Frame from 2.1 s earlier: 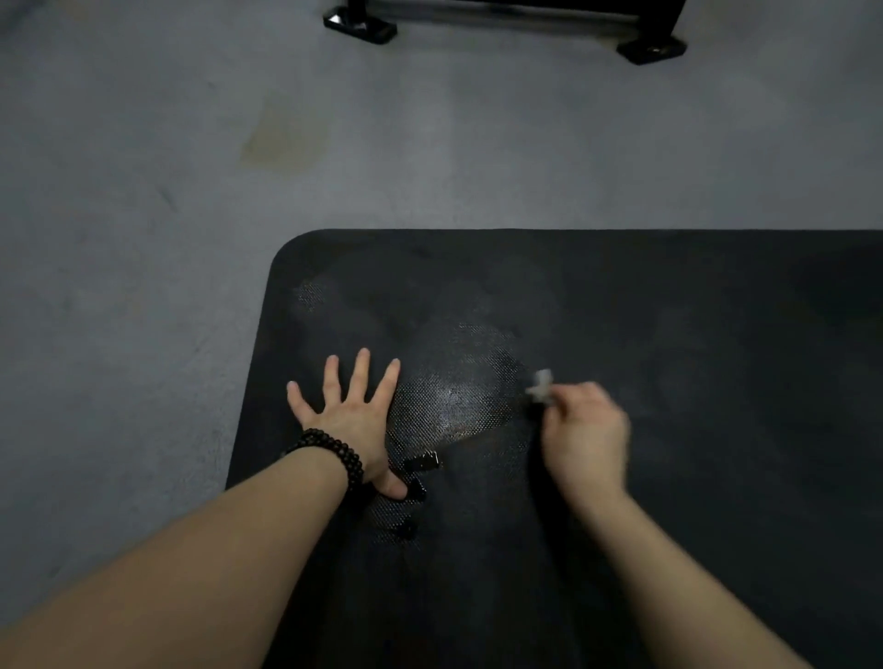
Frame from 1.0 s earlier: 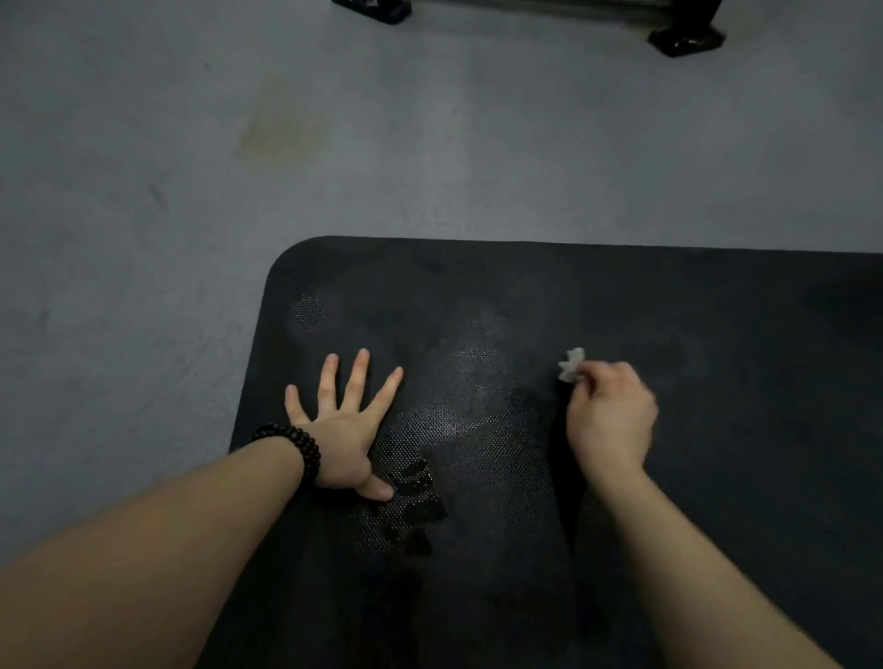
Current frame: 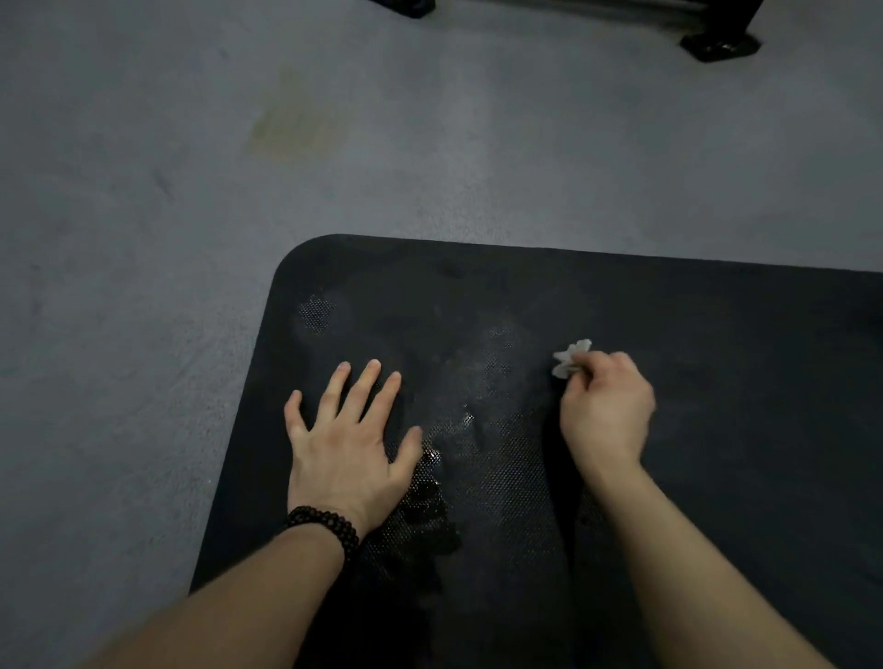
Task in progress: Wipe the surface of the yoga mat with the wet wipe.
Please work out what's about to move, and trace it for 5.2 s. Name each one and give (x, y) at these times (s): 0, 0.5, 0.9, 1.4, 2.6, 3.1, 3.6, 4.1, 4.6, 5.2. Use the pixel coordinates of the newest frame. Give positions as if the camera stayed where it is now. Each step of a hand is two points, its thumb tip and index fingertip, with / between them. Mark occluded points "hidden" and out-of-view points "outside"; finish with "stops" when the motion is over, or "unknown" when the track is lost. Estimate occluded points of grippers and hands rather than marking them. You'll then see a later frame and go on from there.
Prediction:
crumpled white wet wipe: (571, 359) (571, 337) (459, 359) (457, 340) (526, 271) (521, 251) (524, 254) (491, 250) (411, 246) (355, 238)
left hand: (416, 425)/(395, 377) (401, 400)/(389, 392) (401, 384)/(384, 359) (405, 370)/(379, 351) (415, 369)/(392, 340) (418, 365)/(388, 328) (419, 367)/(388, 328) (421, 369)/(395, 334) (384, 321)/(343, 267) (282, 352)/(281, 235)
right hand: (584, 370)/(573, 359) (586, 346)/(573, 338) (480, 370)/(467, 361) (476, 352)/(466, 347) (538, 278)/(524, 282) (534, 260)/(521, 259) (535, 266)/(525, 267) (507, 263)/(491, 261) (421, 262)/(410, 263) (370, 250)/(357, 249)

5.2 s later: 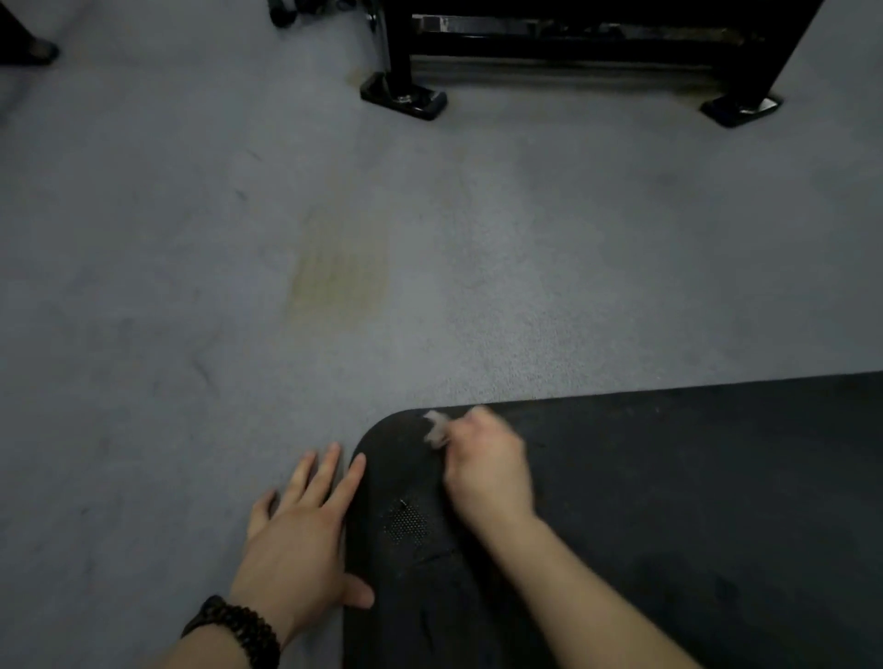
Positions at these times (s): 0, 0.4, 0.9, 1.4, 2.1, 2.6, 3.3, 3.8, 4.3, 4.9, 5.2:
crumpled white wet wipe: (437, 429) (382, 455) (399, 426) (447, 406) (381, 468) (410, 476) (433, 501) (385, 558) (382, 595) (579, 526) (383, 652)
left hand: (380, 586)/(356, 437) (380, 582)/(357, 444) (378, 580)/(334, 447) (377, 584)/(328, 446) (377, 580)/(317, 475) (380, 574)/(317, 473) (381, 612)/(318, 476) (380, 620)/(319, 477) (384, 627)/(319, 478) (384, 627)/(319, 480) (372, 605)/(328, 516)
right hand: (457, 443)/(442, 442) (398, 464)/(385, 464) (421, 432)/(403, 427) (466, 416)/(449, 408) (406, 483)/(397, 485) (433, 485)/(424, 472) (453, 526)/(444, 526) (401, 594)/(398, 590) (413, 628)/(409, 631) (605, 553)/(592, 548) outside/(402, 662)

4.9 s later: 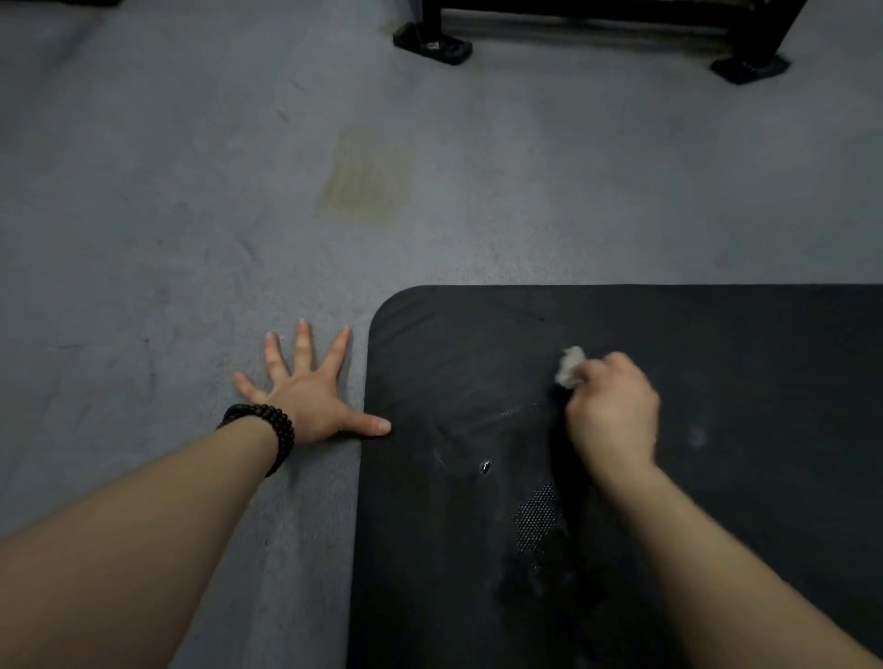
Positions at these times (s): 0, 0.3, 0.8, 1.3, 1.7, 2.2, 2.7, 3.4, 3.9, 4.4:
crumpled white wet wipe: (570, 367) (396, 442) (401, 461) (407, 452) (342, 455) (395, 463) (440, 483) (481, 502) (470, 553) (404, 607)
left hand: (397, 432)/(345, 327) (386, 422)/(352, 357) (385, 483)/(348, 379) (371, 511)/(346, 386) (356, 492)/(345, 384) (371, 522)/(346, 386) (367, 533)/(344, 391) (375, 548)/(349, 398) (375, 598)/(386, 431) (372, 601)/(385, 432)
right hand: (591, 382)/(580, 390) (416, 458)/(411, 455) (426, 490)/(423, 484) (420, 482)/(415, 478) (351, 500)/(355, 481) (414, 487)/(409, 482) (465, 510)/(451, 502) (484, 565)/(481, 520) (481, 621)/(474, 564) outside/(402, 613)

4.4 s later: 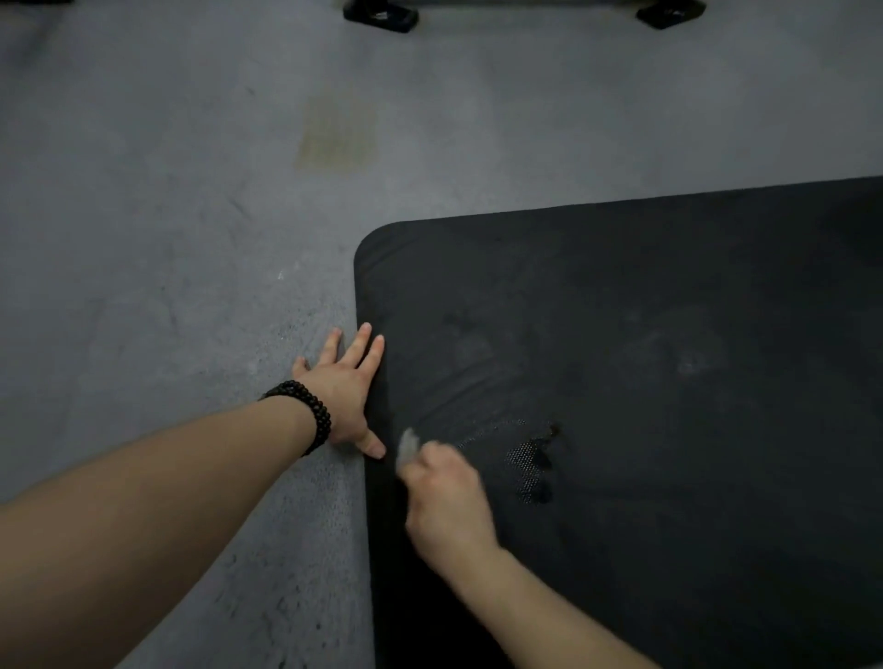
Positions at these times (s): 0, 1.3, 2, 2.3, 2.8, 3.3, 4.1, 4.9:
crumpled white wet wipe: (407, 451) (459, 456) (510, 462) (411, 542) (435, 546) (488, 535) (400, 668) outside
left hand: (382, 457)/(377, 336) (399, 467)/(396, 360) (392, 500)/(404, 377) (392, 496)/(405, 380) (386, 497)/(414, 412) (406, 550)/(430, 449) (393, 594)/(433, 497) (390, 654)/(443, 545)
right hand: (421, 500)/(406, 458) (468, 501)/(456, 473) (527, 501)/(518, 498) (415, 579)/(405, 552) (456, 564)/(441, 543) (501, 581)/(494, 571) outside outside

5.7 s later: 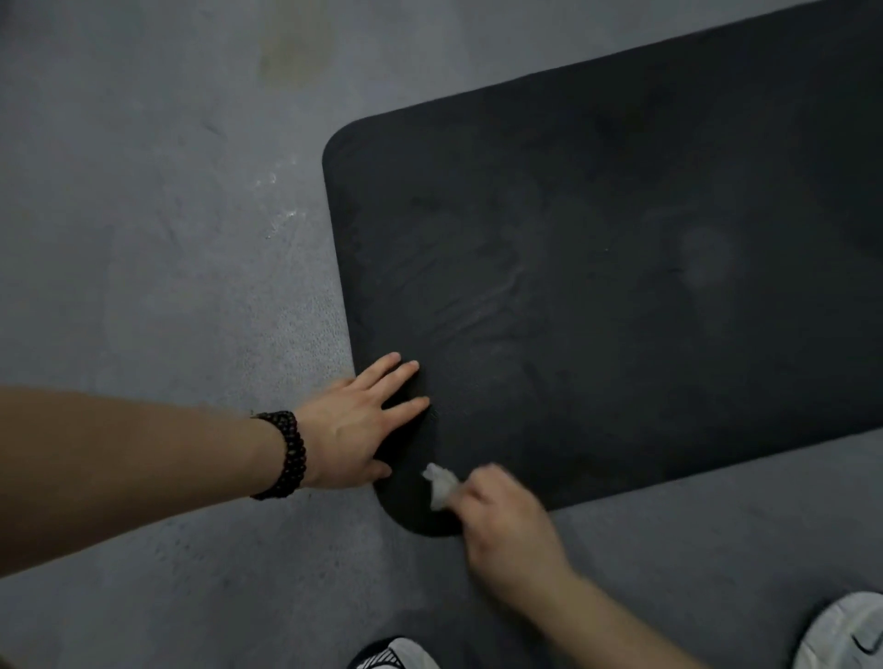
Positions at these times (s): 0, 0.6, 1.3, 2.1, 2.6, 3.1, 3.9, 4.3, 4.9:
crumpled white wet wipe: (441, 486) (587, 413) (505, 408) (480, 308) (427, 330) (425, 286) (376, 227) (341, 311) (419, 275)
left hand: (394, 470)/(433, 392) (431, 465)/(471, 373) (432, 464)/(466, 362) (429, 427)/(448, 321) (411, 422)/(401, 311) (393, 402)/(376, 290) (391, 406)/(326, 292) (391, 404)/(326, 292) (373, 399)/(332, 290)
right hand: (464, 508)/(459, 511) (597, 450)/(580, 435) (530, 427)/(517, 422) (498, 354)/(484, 333) (451, 365)/(438, 354) (444, 324)/(432, 304) (395, 234)/(383, 237) (367, 311)/(355, 326) (434, 298)/(420, 298)

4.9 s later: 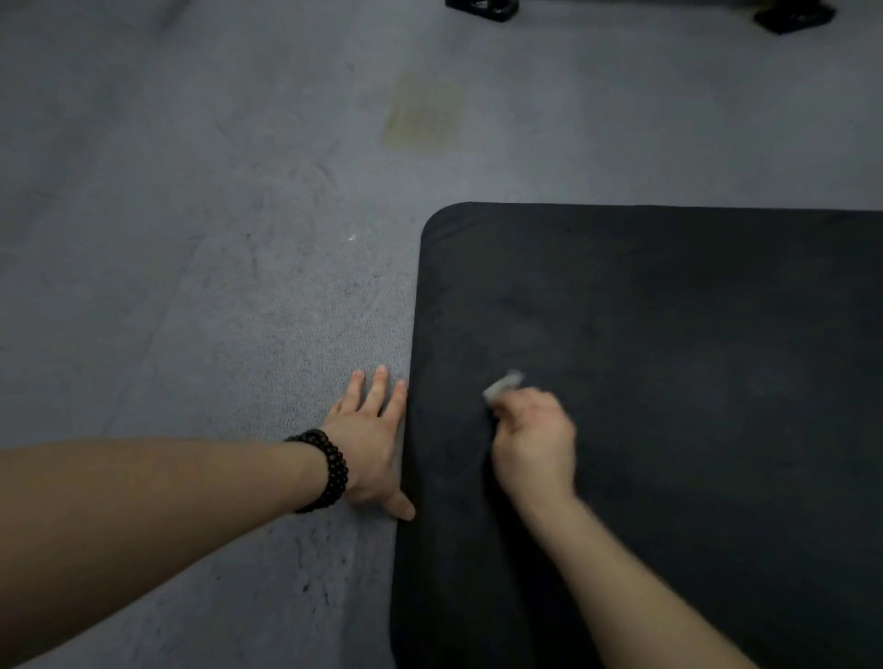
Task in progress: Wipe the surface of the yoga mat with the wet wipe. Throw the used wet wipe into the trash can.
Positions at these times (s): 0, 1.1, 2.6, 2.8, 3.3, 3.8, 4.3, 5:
crumpled white wet wipe: (501, 389) (433, 446) (557, 587) (631, 577) (551, 561) (774, 399) outside hidden
left hand: (415, 513)/(401, 372) (438, 519)/(441, 403) (454, 544)/(542, 449) (478, 532)/(536, 432) (500, 532)/(540, 431) (606, 425)/(607, 327) outside unknown
right hand: (512, 419)/(495, 413) (443, 491)/(434, 479) (571, 635)/(557, 611) (636, 636)/(616, 617) (533, 628)/(538, 609) (810, 418)/(784, 408) outside unknown

